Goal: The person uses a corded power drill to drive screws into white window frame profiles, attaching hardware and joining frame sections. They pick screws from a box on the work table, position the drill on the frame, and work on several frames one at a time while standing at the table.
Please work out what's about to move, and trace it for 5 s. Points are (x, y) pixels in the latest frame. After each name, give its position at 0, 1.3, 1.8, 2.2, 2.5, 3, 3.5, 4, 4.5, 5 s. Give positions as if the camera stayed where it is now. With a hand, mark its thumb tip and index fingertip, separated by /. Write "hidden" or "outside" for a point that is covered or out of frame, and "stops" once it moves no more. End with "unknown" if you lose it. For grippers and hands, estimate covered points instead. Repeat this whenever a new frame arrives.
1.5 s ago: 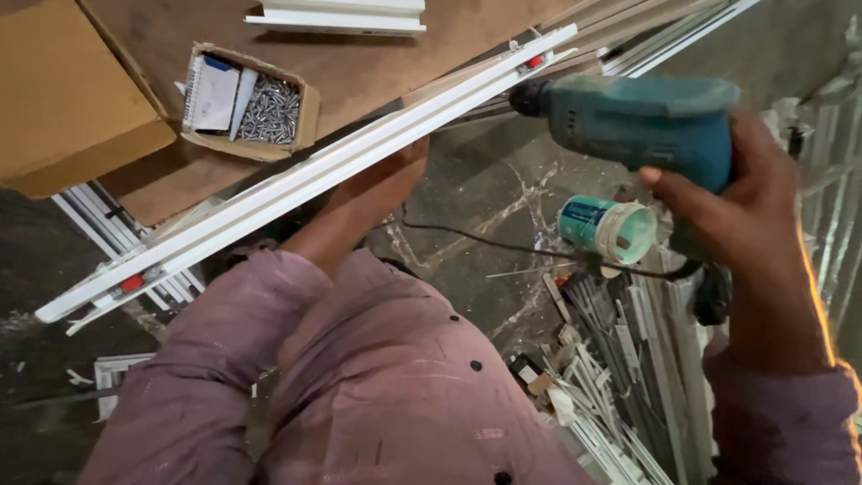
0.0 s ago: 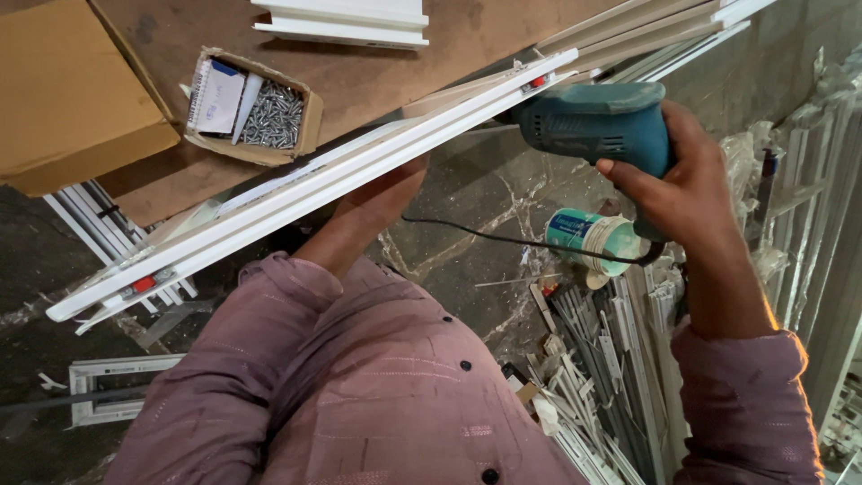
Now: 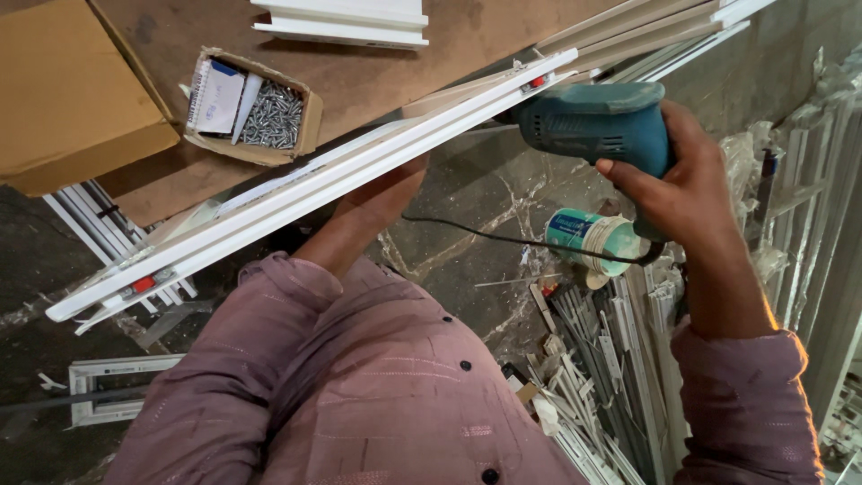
teal corded power drill: (593, 124) (582, 122) (582, 126) (583, 126) (583, 125) (581, 121) (583, 119) (576, 123) stops
left hand: (382, 134)/(384, 124) (380, 138)/(400, 123) (383, 134)/(395, 120) (385, 131)/(399, 111) (387, 135)/(398, 113) (382, 133)/(397, 117) (381, 133)/(396, 118) (381, 136)/(396, 119) stops
right hand: (606, 166)/(637, 103) (593, 167)/(636, 97) (591, 171)/(632, 109) (592, 170)/(634, 105) (591, 171)/(637, 105) (592, 166)/(635, 98) (596, 166)/(640, 106) (589, 169)/(627, 105) stops

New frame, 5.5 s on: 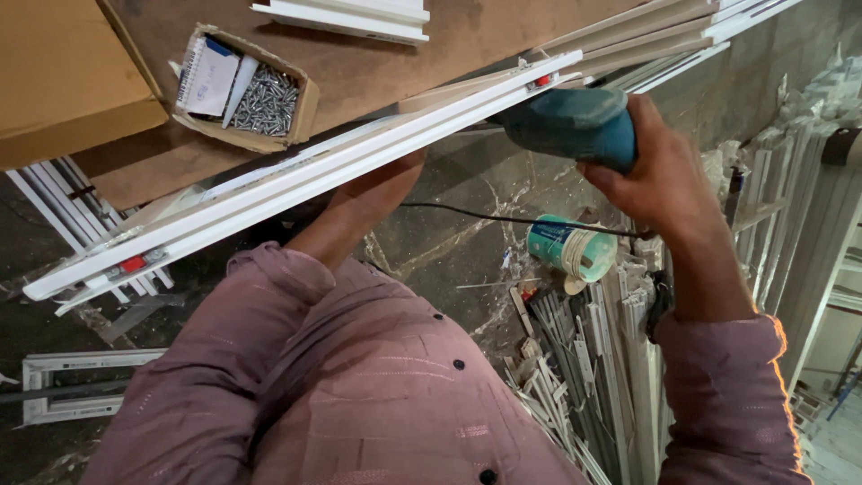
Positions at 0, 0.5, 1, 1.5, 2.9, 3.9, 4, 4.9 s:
teal corded power drill: (568, 125) (567, 119) (547, 119) (550, 116) (548, 206) (469, 273) (469, 273) (465, 265)
left hand: (392, 132)/(386, 115) (413, 136)/(408, 117) (373, 134)/(393, 108) (364, 129)/(385, 109) (342, 153)/(327, 137) (337, 267)/(331, 258) (333, 262)/(331, 261) (338, 249)/(349, 251)
right hand: (581, 169)/(614, 113) (587, 159)/(610, 102) (591, 132)/(581, 97) (578, 108)/(556, 90) (571, 237)/(579, 190) (497, 293)/(498, 253) stops

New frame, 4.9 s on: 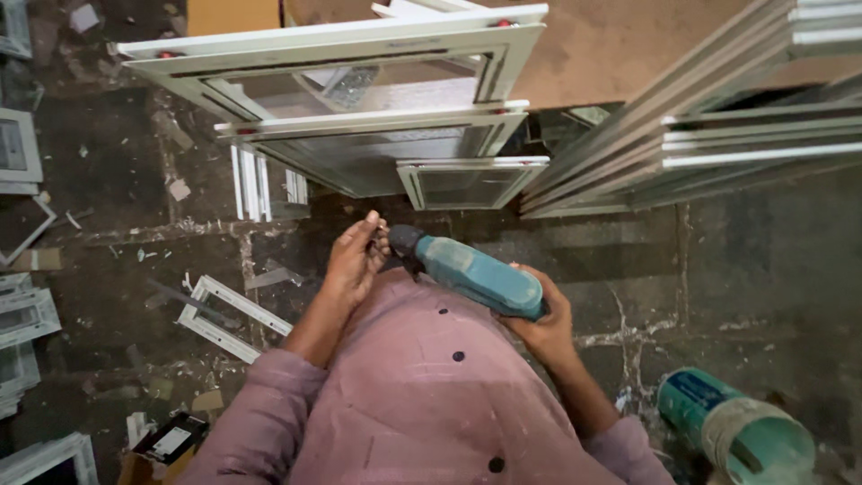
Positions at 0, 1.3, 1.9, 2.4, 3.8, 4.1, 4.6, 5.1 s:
teal corded power drill: (474, 275) (487, 241) (536, 238) (568, 114) (558, 96) (558, 97) (553, 107) (557, 111)
left hand: (370, 217)/(380, 225) (396, 202)/(406, 206) (431, 159)/(445, 180) (408, 152)/(415, 172) (412, 175)/(417, 187) stops
right hand: (496, 316)/(514, 271) (498, 276)/(510, 245) (525, 290)/(578, 246) (559, 161)/(613, 100) (553, 133)/(591, 84) (553, 134)/(594, 88) (543, 145)/(598, 96) (547, 147)/(604, 100)

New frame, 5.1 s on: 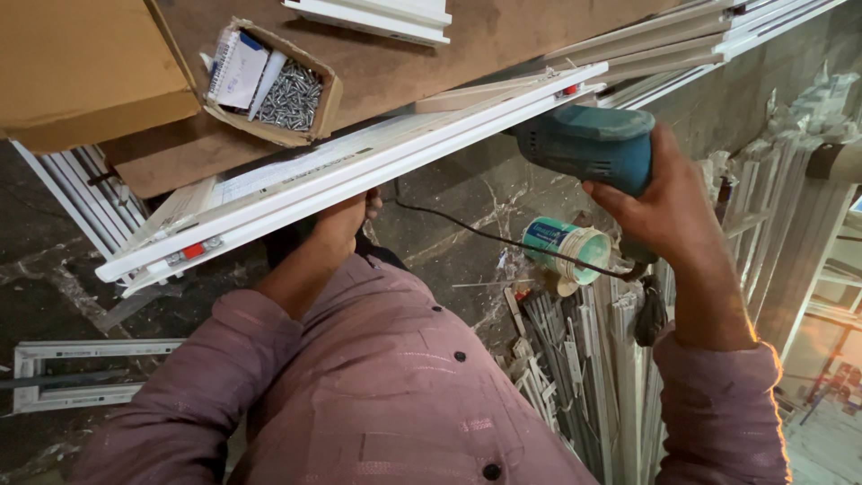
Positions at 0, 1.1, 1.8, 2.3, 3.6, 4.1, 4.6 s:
teal corded power drill: (586, 144) (583, 148) (579, 144) (575, 144) (570, 119) (557, 156) (520, 217)
left hand: (366, 173)/(376, 185) (365, 172)/(375, 181) (366, 174)/(376, 184) (366, 173)/(375, 183) (339, 126)/(349, 144) (341, 176)/(334, 153) (385, 225)/(389, 207)
right hand: (590, 185)/(629, 136) (586, 188)/(624, 136) (587, 185)/(621, 135) (582, 182)/(617, 135) (591, 152)/(604, 95) (569, 196)/(577, 152) (537, 251)/(540, 212)

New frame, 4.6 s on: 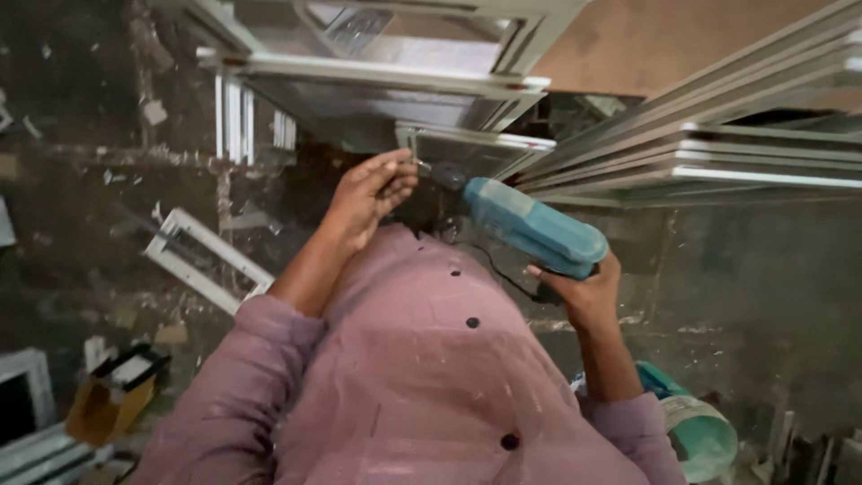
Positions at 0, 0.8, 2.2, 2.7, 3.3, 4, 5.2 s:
teal corded power drill: (529, 225) (504, 256) (598, 172) (592, 157) (588, 153) (591, 150) (593, 141)
left hand: (390, 165)/(405, 156) (392, 172)/(392, 181) (367, 185)/(370, 187) (295, 222)/(297, 225) (309, 223)/(311, 223) stops
right hand: (534, 272)/(557, 232) (505, 299)/(537, 261) (594, 201)/(624, 185) (590, 181)/(617, 174) (589, 178)/(615, 163) (592, 177)/(624, 156) (595, 165)/(622, 142)

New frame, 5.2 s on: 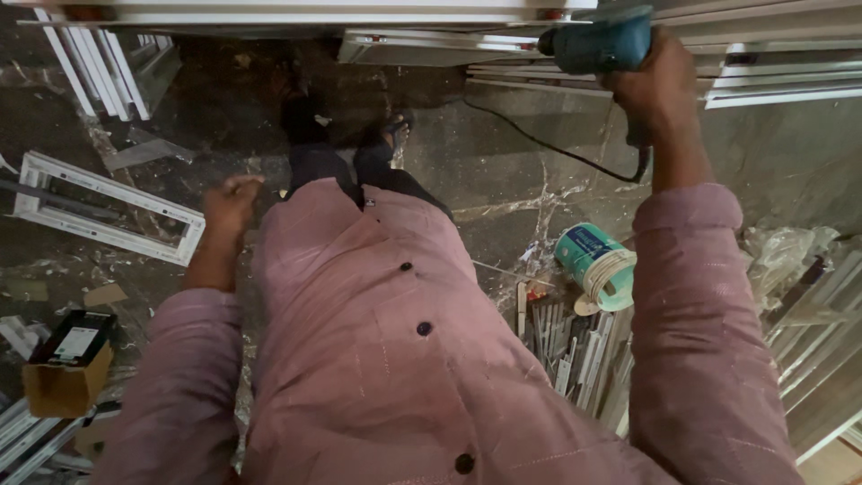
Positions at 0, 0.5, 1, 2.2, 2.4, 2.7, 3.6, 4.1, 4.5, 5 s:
teal corded power drill: (601, 46) (600, 54) (602, 73) (588, 102) (588, 105) (588, 108) (582, 108) (582, 109) (579, 111) (567, 118)
small white window frame: (438, 47) (438, 47) (445, 55) (440, 76) (439, 77) (441, 78) (438, 78) (437, 79) (436, 81) (437, 71)
left hand: (262, 178)/(263, 172) (369, 93)/(368, 69) (391, 38)/(387, 33) (387, 72)/(384, 60) (389, 74)/(386, 64) (387, 76)/(384, 65) (387, 77)/(384, 67) (397, 87)/(385, 69) (392, 78)/(387, 68) (387, 74)/(384, 52)
right hand: (603, 79)/(635, 47) (604, 88)/(637, 63) (603, 106)/(637, 68) (590, 136)/(623, 98) (591, 140)/(623, 103) (591, 142)/(621, 106) (588, 143)/(619, 108) (588, 144)/(617, 109) (587, 147)/(617, 107) (582, 160)/(604, 120)

